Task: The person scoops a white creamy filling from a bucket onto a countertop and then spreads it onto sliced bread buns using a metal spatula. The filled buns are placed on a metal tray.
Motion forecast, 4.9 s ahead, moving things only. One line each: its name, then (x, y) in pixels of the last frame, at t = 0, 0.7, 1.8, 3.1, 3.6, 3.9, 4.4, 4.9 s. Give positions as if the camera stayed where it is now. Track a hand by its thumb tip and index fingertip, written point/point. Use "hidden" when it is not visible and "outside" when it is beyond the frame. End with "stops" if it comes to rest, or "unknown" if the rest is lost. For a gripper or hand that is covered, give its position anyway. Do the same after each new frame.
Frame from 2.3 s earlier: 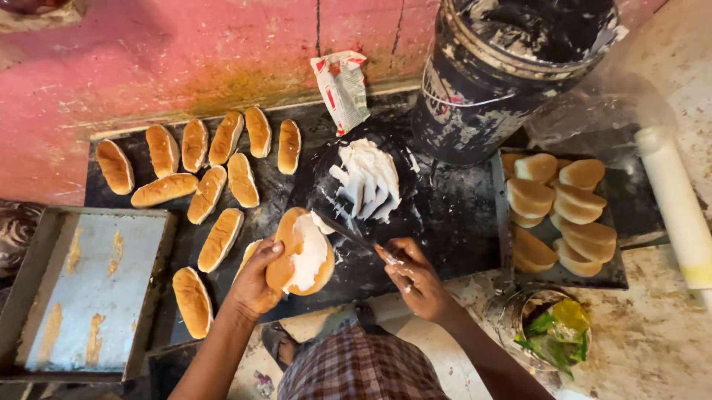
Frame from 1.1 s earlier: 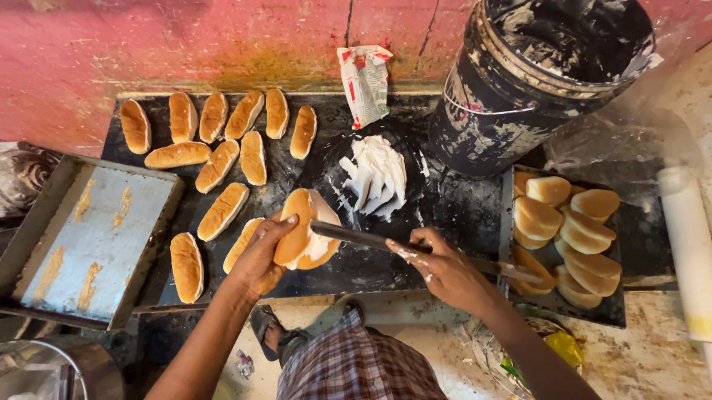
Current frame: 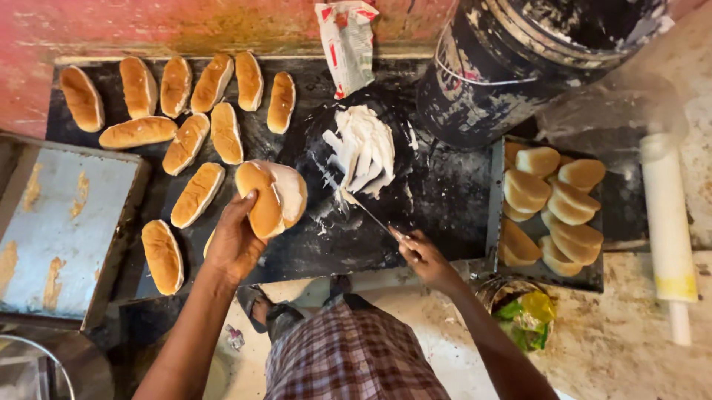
long metal spatula: (398, 238) (402, 213) (394, 246) (315, 202) (289, 200) (283, 201) (354, 226) (549, 264)
round sliced bread bun: (271, 198) (292, 233) (274, 181) (29, 173) (41, 171) (42, 174) (9, 169) (9, 169)
left hand: (252, 193)/(265, 183) (276, 222)/(299, 200) (255, 179)/(272, 170) (42, 179)/(14, 187) (59, 174)/(36, 183) (59, 184)/(26, 195) (100, 166)/(74, 151) (472, 241)/(481, 224)
right hand: (400, 249)/(393, 226) (399, 222)/(388, 203) (396, 262)/(365, 234) (312, 217)/(310, 197) (285, 213)/(291, 214) (277, 215)/(284, 213) (353, 235)/(351, 233) (538, 288)/(544, 272)

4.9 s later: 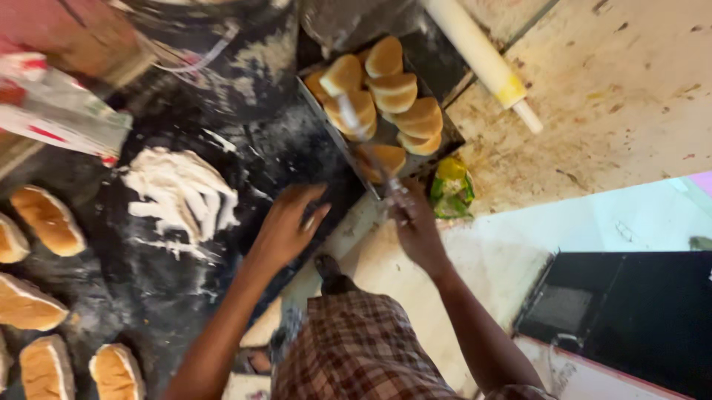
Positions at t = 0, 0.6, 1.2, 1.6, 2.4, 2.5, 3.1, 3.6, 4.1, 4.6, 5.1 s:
long metal spatula: (389, 181) (460, 195) (233, 249) (169, 320) (164, 283) (173, 288) (204, 243) (252, 226) (304, 192) (294, 220) (252, 255)
round sliced bread bun: (352, 114) (380, 97) (208, 246) (162, 298) (162, 291) (167, 291) (198, 260) (201, 279) (132, 325) (150, 295) (163, 272)
left hand: (323, 210)/(319, 190) (396, 121)/(374, 88) (192, 249)/(185, 239) (124, 323)/(132, 294) (146, 338)/(91, 293) (157, 318)/(98, 281) (164, 291)/(130, 255) (171, 314)/(169, 296) (63, 381)/(81, 341) (104, 329)/(114, 307) (127, 298)/(125, 279)
right hand: (396, 207)/(391, 191) (458, 198)/(453, 197) (211, 280)/(204, 210) (138, 343)/(141, 306) (136, 314)/(148, 303) (136, 305)/(142, 289) (190, 269)/(180, 234) (223, 221)/(227, 217) (288, 199)/(266, 186) (299, 226)/(289, 215) (250, 268)/(211, 260)

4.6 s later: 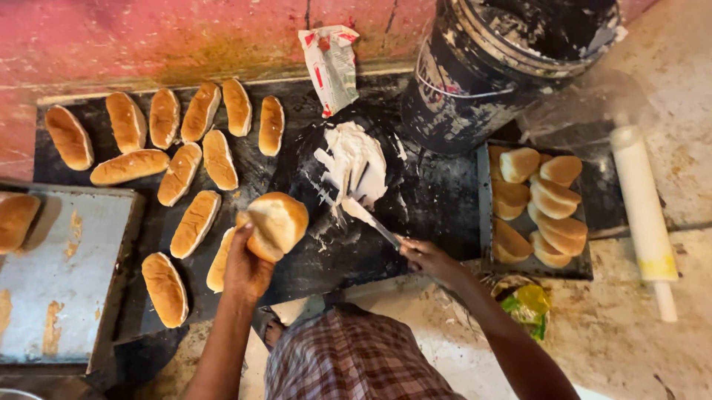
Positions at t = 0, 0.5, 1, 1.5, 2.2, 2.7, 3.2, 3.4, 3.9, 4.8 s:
long metal spatula: (403, 247) (380, 249) (361, 229) (408, 252) (416, 217) (396, 197) (367, 244) (353, 239) (372, 244) (391, 251)
round sliced bread bun: (274, 224) (302, 214) (296, 209) (264, 199) (287, 216) (281, 230) (270, 242) (266, 245) (260, 261) (273, 239)
left hand: (247, 225)/(257, 215) (283, 216)/(286, 202) (272, 210)/(275, 196) (235, 201)/(248, 184) (270, 211)/(271, 192) (265, 223)/(271, 213) (244, 233)/(253, 221) (248, 237)/(263, 221) (246, 252)/(266, 230) (254, 229)/(264, 221)
right hand: (405, 253)/(399, 240) (370, 258)/(352, 231) (358, 246)/(342, 227) (393, 256)/(377, 236) (415, 228)/(411, 207) (396, 206)/(389, 196) (370, 259)/(356, 238) (355, 256)/(343, 241) (374, 258)/(364, 247) (386, 265)/(352, 254)

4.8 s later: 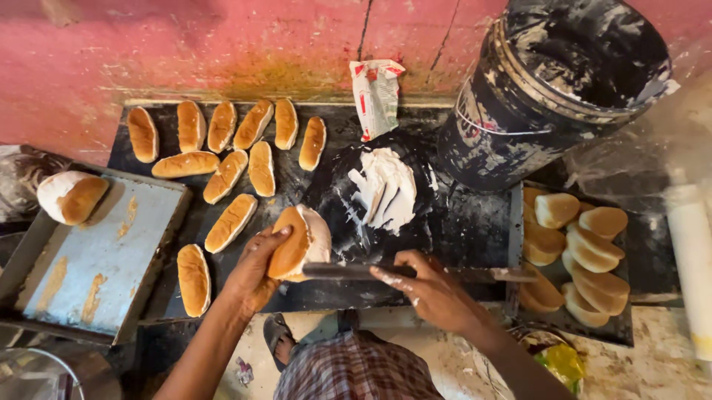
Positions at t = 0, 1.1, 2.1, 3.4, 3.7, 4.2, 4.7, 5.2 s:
long metal spatula: (412, 273) (393, 234) (317, 230) (339, 219) (327, 210) (355, 236) (347, 242) (324, 209)
round sliced bread bun: (299, 242) (301, 224) (221, 225) (238, 218) (243, 235) (246, 231) (185, 207) (82, 196)
left hand: (284, 229)/(293, 224) (277, 212)/(293, 200) (212, 203)/(239, 196) (213, 207)/(239, 192) (224, 225)/(252, 204) (231, 224)/(248, 206) (162, 204)/(163, 184) (94, 199)/(61, 210)
right hand: (404, 287)/(372, 270) (395, 247)/(385, 227) (328, 246)/(316, 231) (343, 231)/(333, 211) (328, 221)/(316, 204) (349, 246)/(331, 230) (351, 249)/(315, 237) (334, 232)/(327, 216)

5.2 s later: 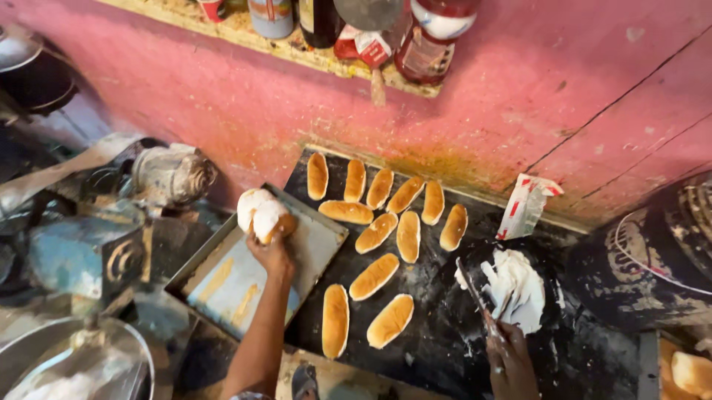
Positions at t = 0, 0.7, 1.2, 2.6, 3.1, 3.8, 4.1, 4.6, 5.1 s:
long metal spatula: (485, 314) (499, 345) outside outside (477, 330) (462, 311) (470, 307) (493, 307) (577, 377)
round sliced bread bun: (692, 371) (692, 371) (692, 371) (590, 358) (433, 321) (429, 314) (436, 315) (451, 313) (437, 340)
left hand: (279, 226)/(251, 225) (289, 222)/(225, 222) unknown
right hand: (491, 341)/(486, 322) (496, 372)/(495, 355) outside outside (457, 332)/(456, 328) (439, 308)/(440, 318) (445, 306)/(444, 310) (462, 316)/(487, 280) (576, 381)/(580, 354)

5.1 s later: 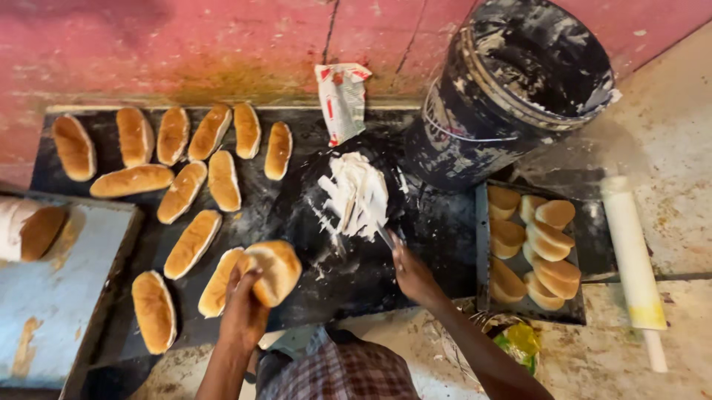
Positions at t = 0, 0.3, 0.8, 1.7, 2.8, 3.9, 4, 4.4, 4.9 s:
long metal spatula: (392, 244) (409, 241) (394, 280) (406, 277) (392, 226) (375, 239) (379, 246) (379, 228) (363, 234)
round sliced bread bun: (270, 272) (280, 261) (288, 255) (303, 236) (236, 231) (329, 262) (323, 267) (300, 290) (266, 280)
left hand: (257, 273)/(249, 253) (266, 264)/(256, 248) (274, 254)/(268, 246) (283, 243)/(276, 224) (222, 222)/(232, 215) (304, 240)/(320, 225) (299, 242)/(315, 226) (282, 271)/(294, 238) (254, 240)/(270, 227)
right hand: (391, 248)/(390, 224) (396, 243)/(385, 224) (391, 280)/(383, 271) (391, 282)/(368, 258) (394, 241)/(392, 232) (377, 258)/(369, 236) (379, 264)/(370, 246) (383, 249)/(372, 237) (360, 248)/(353, 245)

